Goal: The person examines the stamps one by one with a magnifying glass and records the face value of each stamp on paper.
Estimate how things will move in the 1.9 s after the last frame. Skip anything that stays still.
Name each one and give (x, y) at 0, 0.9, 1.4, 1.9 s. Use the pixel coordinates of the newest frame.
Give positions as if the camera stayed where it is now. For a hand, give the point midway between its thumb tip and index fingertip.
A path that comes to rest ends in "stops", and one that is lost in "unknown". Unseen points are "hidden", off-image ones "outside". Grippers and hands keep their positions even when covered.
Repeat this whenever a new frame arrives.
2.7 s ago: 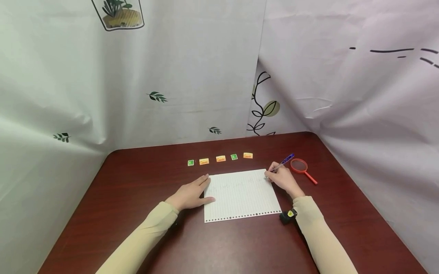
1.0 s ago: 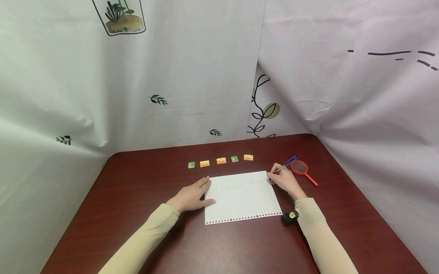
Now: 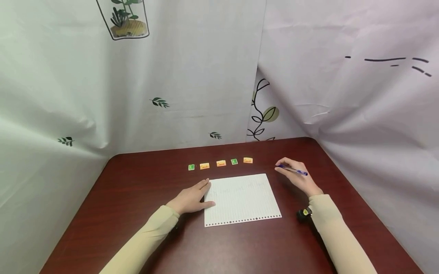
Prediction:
blue ballpoint pen: (292, 170) (291, 184) (288, 190) hidden
right hand: (274, 169) (279, 177) (281, 179) unknown

